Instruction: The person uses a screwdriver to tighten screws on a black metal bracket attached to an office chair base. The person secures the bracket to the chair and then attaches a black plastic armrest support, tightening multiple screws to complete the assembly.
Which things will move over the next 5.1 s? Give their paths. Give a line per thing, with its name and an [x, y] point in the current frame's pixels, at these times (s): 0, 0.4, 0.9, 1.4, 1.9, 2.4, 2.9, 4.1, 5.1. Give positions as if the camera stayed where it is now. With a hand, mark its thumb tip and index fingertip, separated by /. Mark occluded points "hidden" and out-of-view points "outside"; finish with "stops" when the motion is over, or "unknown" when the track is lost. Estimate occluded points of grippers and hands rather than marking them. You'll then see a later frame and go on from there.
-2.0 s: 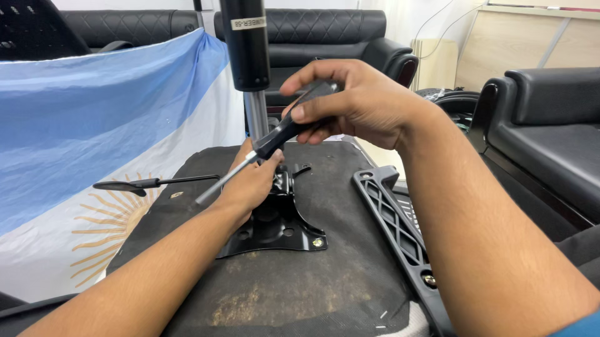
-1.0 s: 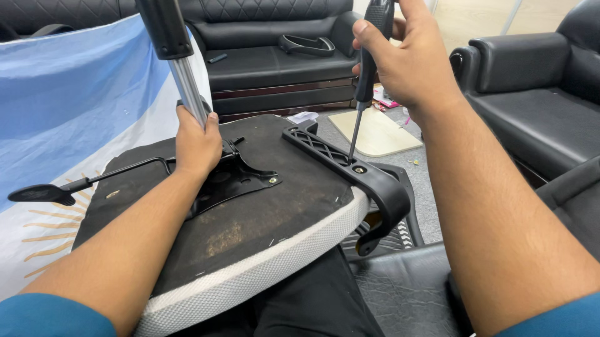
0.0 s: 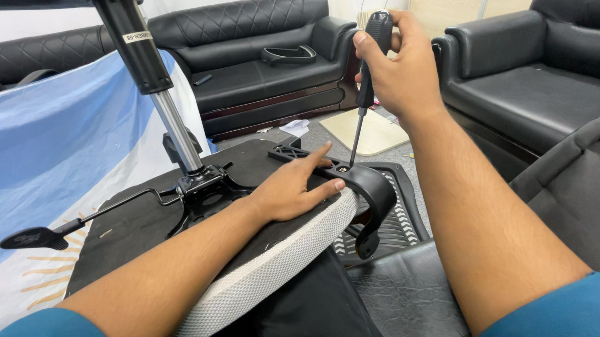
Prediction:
black-handled screwdriver: [367, 89] [363, 93] [353, 95] [350, 98] [346, 99] [346, 101] [346, 101] [337, 97] [333, 105]
left hand: [339, 185]/[326, 143] [363, 178]/[333, 162] [358, 190]/[340, 168] [359, 191]/[345, 169] [358, 190]/[344, 171] [357, 189]/[344, 171] [355, 188]/[343, 170] [340, 157]/[345, 150] [342, 156]/[342, 151]
right hand: [358, 35]/[370, 22] [356, 44]/[370, 32] [341, 48]/[355, 31] [337, 53]/[352, 36] [330, 57]/[347, 35] [336, 57]/[344, 40] [332, 62]/[341, 44] [327, 34]/[327, 44] [306, 61]/[318, 27]

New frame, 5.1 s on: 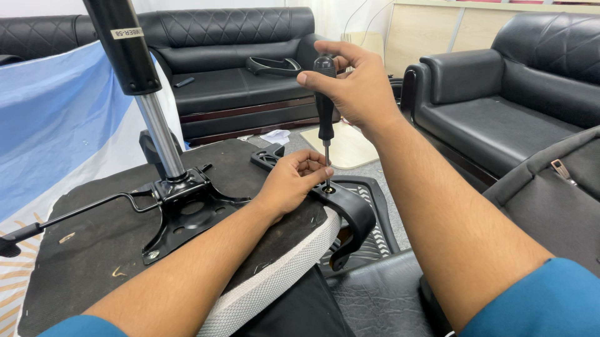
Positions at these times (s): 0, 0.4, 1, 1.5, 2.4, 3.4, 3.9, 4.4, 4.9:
left hand: [330, 172]/[330, 166] [327, 172]/[331, 164] [327, 172]/[333, 164] [327, 173]/[331, 163] [326, 173]/[332, 165] [331, 177]/[328, 173] [327, 178]/[332, 169] [333, 180]/[328, 174] [324, 186]/[332, 169]
right hand: [302, 79]/[314, 48] [308, 74]/[311, 58] [303, 75]/[308, 56] [319, 78]/[313, 58] [299, 87]/[303, 58] [300, 87]/[306, 63] [315, 74]/[309, 52] [313, 83]/[306, 50] [311, 89]/[309, 51]

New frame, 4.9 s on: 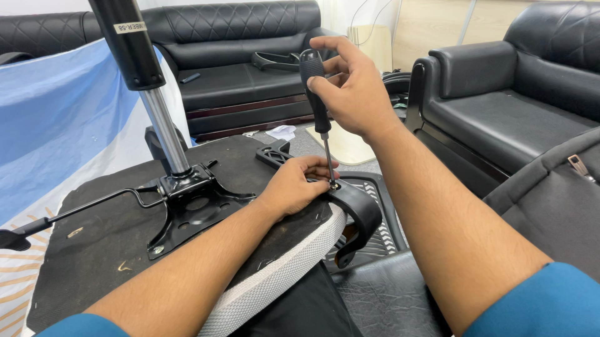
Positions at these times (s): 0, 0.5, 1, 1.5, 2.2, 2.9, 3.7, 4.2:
black-handled screwdriver: [322, 117] [327, 110] [332, 111] [332, 112] [331, 114] [338, 113] [328, 116] [330, 117]
left hand: [328, 183]/[336, 165] [330, 185]/[333, 174] [331, 183]/[334, 176] [328, 183]/[334, 173] [329, 183]/[336, 178] [328, 185]/[342, 168] [336, 175]/[339, 172] [335, 177]/[331, 173]
right hand: [313, 83]/[312, 44] [320, 71]/[319, 35] [325, 75]/[327, 39] [325, 76]/[328, 40] [315, 85]/[334, 46] [337, 55]/[324, 41] [311, 70]/[314, 38] [311, 81]/[316, 50]

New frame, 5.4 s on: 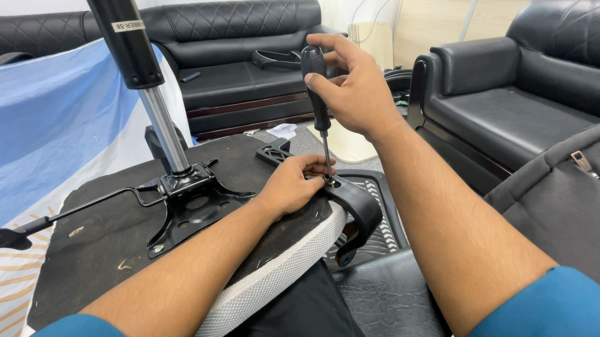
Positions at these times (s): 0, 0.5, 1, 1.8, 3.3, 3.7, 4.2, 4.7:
black-handled screwdriver: [322, 114] [324, 101] [373, 97] [292, 128] [68, 216] [63, 220] [62, 222] [97, 211]
office chair seat with gas lift and armrest: [199, 213] [199, 213] [199, 213] [199, 213] [173, 243] stops
small silver screw: [331, 181] [329, 177] [303, 158] [260, 127] outside hidden hidden hidden
left hand: [321, 181]/[333, 164] [328, 182]/[334, 168] [313, 164]/[301, 157] [263, 129]/[260, 125] outside outside outside [10, 300]/[11, 295]
right hand: [312, 81]/[312, 40] [312, 61]/[317, 17] [412, 38]/[401, 52] [272, 120]/[279, 110] [126, 291]/[62, 232] [122, 294]/[54, 238] [121, 290]/[51, 238] [130, 284]/[96, 237]

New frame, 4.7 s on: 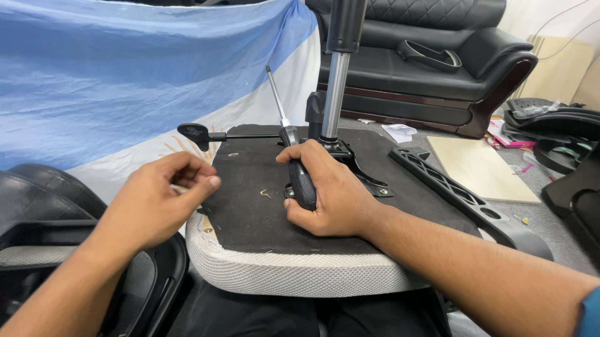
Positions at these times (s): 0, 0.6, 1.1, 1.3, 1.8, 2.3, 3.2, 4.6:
black-handled screwdriver: [290, 139] [369, 100] [374, 118] [389, 119] [472, 79] [501, 68] [479, 60] [452, 72]
small silver screw: hidden hidden hidden hidden [440, 124] [440, 124] [440, 124] [456, 119]
left hand: [217, 180]/[213, 177] [324, 132]/[311, 106] [352, 104]/[343, 112] [345, 98]/[334, 115] [347, 95]/[335, 110] [357, 102]/[344, 118] [367, 96]/[328, 68] [424, 154]/[425, 137]
right hand: [291, 206]/[282, 159] [330, 148]/[360, 103] [346, 136]/[375, 100] [365, 118]/[389, 100] [468, 38]/[468, 68] outside/[502, 39] [503, 4]/[486, 25] [452, 46]/outside

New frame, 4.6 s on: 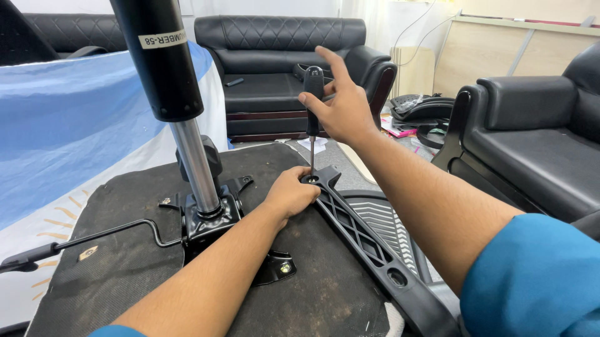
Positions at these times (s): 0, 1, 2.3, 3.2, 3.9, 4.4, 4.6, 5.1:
black-handled screwdriver: [313, 120] [307, 122] [309, 122] [312, 123] [309, 125] [304, 126] stops
left hand: [314, 194]/[314, 174] [301, 191]/[307, 175] [302, 196]/[305, 160] [297, 170]/[302, 165] [298, 184]/[308, 162] stops
right hand: [305, 100]/[321, 56] [305, 78]/[302, 74] [306, 83]/[300, 78] [314, 82]/[309, 73] [303, 85]/[304, 75] [290, 82]/[293, 81] [292, 82]/[293, 79] [287, 81]/[290, 81]

